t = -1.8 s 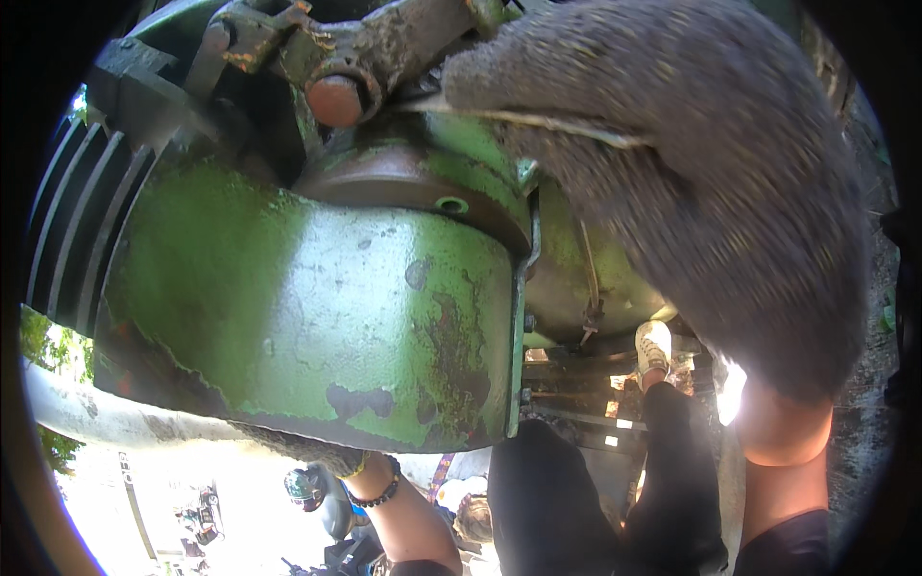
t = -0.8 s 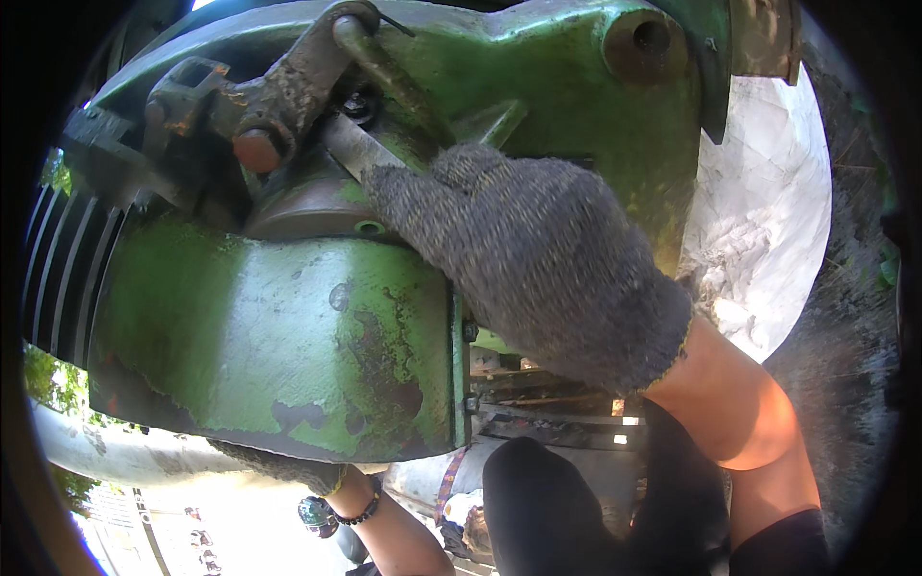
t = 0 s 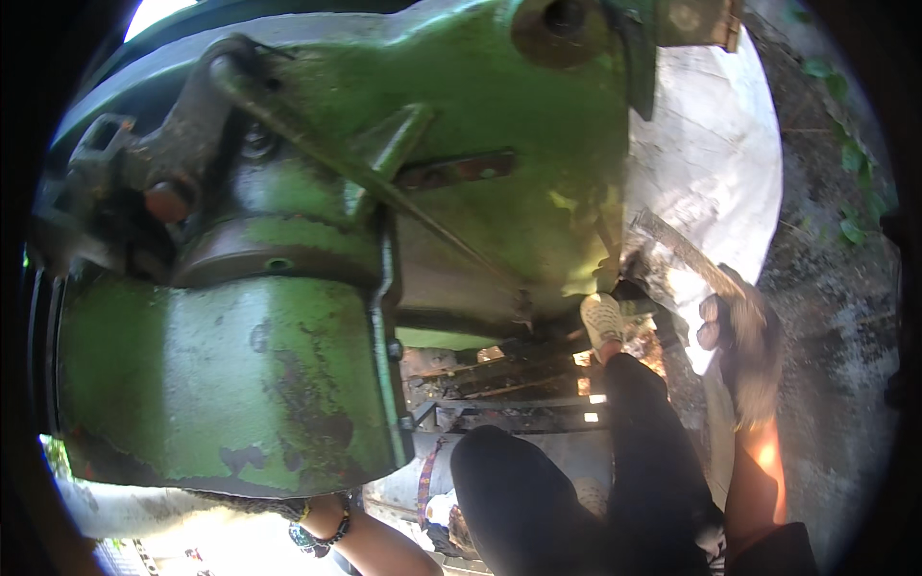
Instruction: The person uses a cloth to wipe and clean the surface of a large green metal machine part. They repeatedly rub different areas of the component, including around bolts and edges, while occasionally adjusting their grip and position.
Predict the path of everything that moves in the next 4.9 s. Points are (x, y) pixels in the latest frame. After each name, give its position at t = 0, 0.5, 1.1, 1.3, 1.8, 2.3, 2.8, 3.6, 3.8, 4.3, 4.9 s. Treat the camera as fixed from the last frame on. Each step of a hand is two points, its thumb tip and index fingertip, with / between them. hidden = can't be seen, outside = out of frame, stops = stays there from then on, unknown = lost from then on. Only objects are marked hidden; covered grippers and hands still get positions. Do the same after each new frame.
flat metal scraper blade: (700, 264) (683, 276) (693, 275) (709, 296) (690, 307) (669, 319) (630, 319) (261, 310) (249, 297) (287, 370) (195, 281)
left hand: (236, 461)/(195, 450) (224, 410)/(174, 440) (202, 418)/(160, 432) (202, 435)/(164, 438) (217, 438)/(173, 444) (246, 450)/(198, 462) (250, 423)/(208, 438) (232, 423)/(235, 419) (216, 434)/(241, 419) (217, 431)/(242, 415) (264, 409)/(225, 413)
right hand: (725, 300)/(714, 275) (681, 295)/(677, 269) (697, 301)/(688, 286) (707, 311)/(705, 295) (640, 271)/(644, 256) (661, 338)/(670, 307) (605, 378)/(589, 341) (341, 361)/(256, 318) (340, 357)/(251, 308) (411, 460)/(315, 442) (303, 344)/(213, 334)

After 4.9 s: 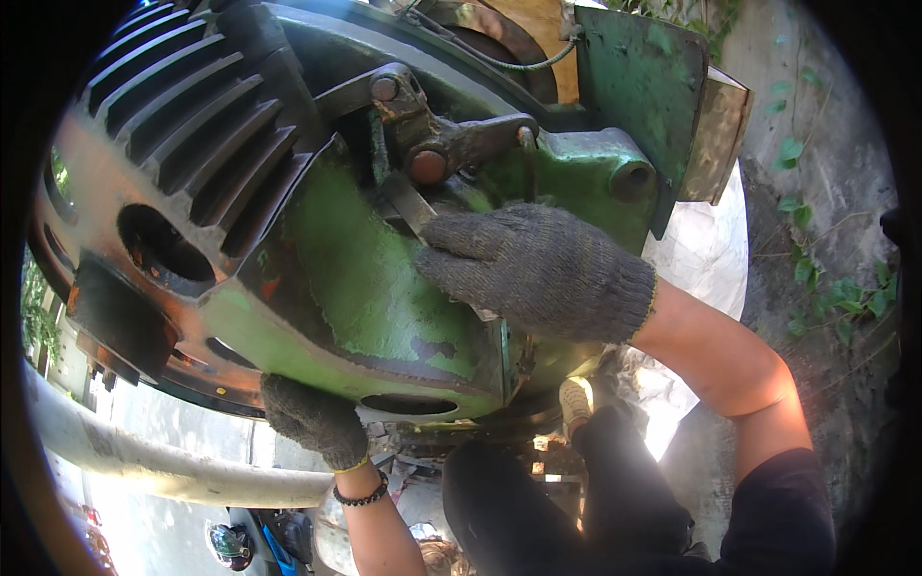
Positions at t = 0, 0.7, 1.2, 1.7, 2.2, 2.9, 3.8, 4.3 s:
flat metal scraper blade: (424, 222) (425, 64) hidden hidden hidden hidden outside (357, 83)
left hand: (311, 375)/(274, 363) (317, 381)/(294, 382) (314, 391)/(290, 387) (321, 393)/(294, 389) (315, 390)/(285, 389) (313, 376)/(272, 373) (319, 339)/(218, 341) (371, 361)/(276, 382)
right hand: (483, 292)/(425, 259) (418, 116)/(394, 88) (401, 160)/(379, 143) (481, 139)/(454, 123) (575, 107)/(542, 97) (507, 87)/(476, 99) outside (375, 44)/(347, 64)

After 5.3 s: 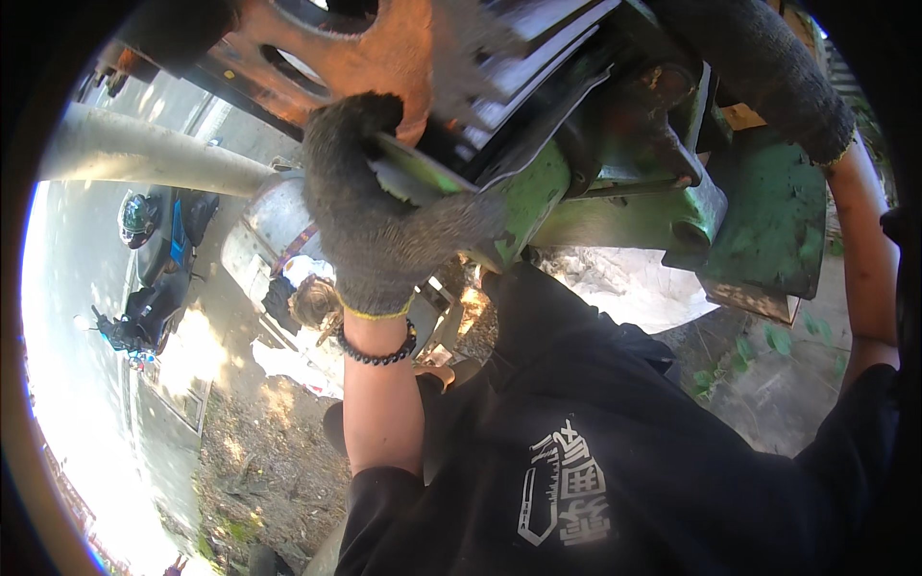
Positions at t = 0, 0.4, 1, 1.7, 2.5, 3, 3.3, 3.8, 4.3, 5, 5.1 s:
left hand: (502, 203)/(384, 109) (504, 200)/(404, 105) (427, 130)/(394, 116) (319, 132)/(326, 88) (338, 134)/(328, 108) (399, 173)/(280, 138) (484, 180)/(363, 145) (533, 160)/(366, 126) (559, 170)/(376, 117) (570, 172)/(385, 115) (570, 173)/(386, 116)
right hand: (709, 48)/(685, 29) (721, 53)/(686, 11) (699, 31)/(654, 6) (698, 16)/outside (696, 65)/(671, 43) (677, 53)/(649, 31) (704, 34)/(659, 4) (692, 52)/(665, 35) unknown

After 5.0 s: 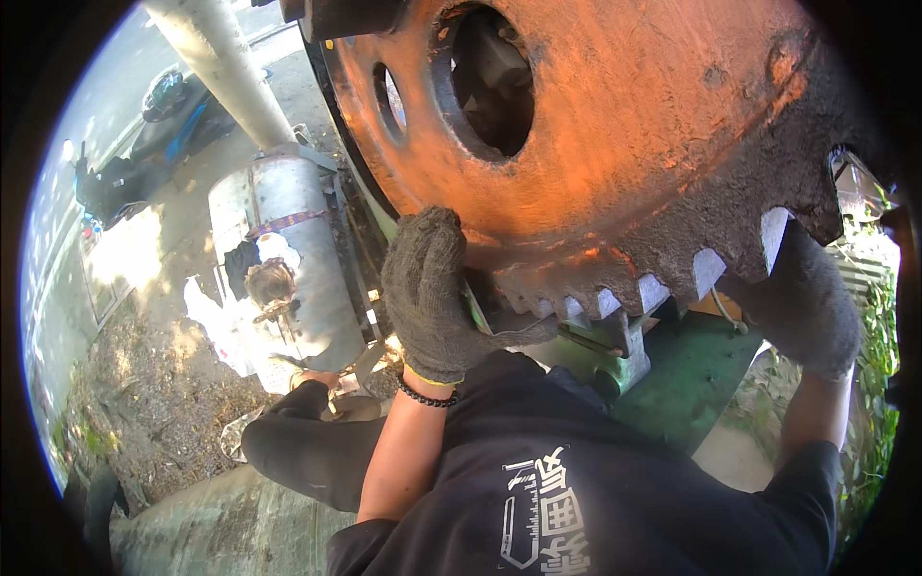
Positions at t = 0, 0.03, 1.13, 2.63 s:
right hand: (712, 298)/(716, 252) (710, 298)/(712, 251) (724, 288)/(716, 254) (678, 336)/(635, 276)

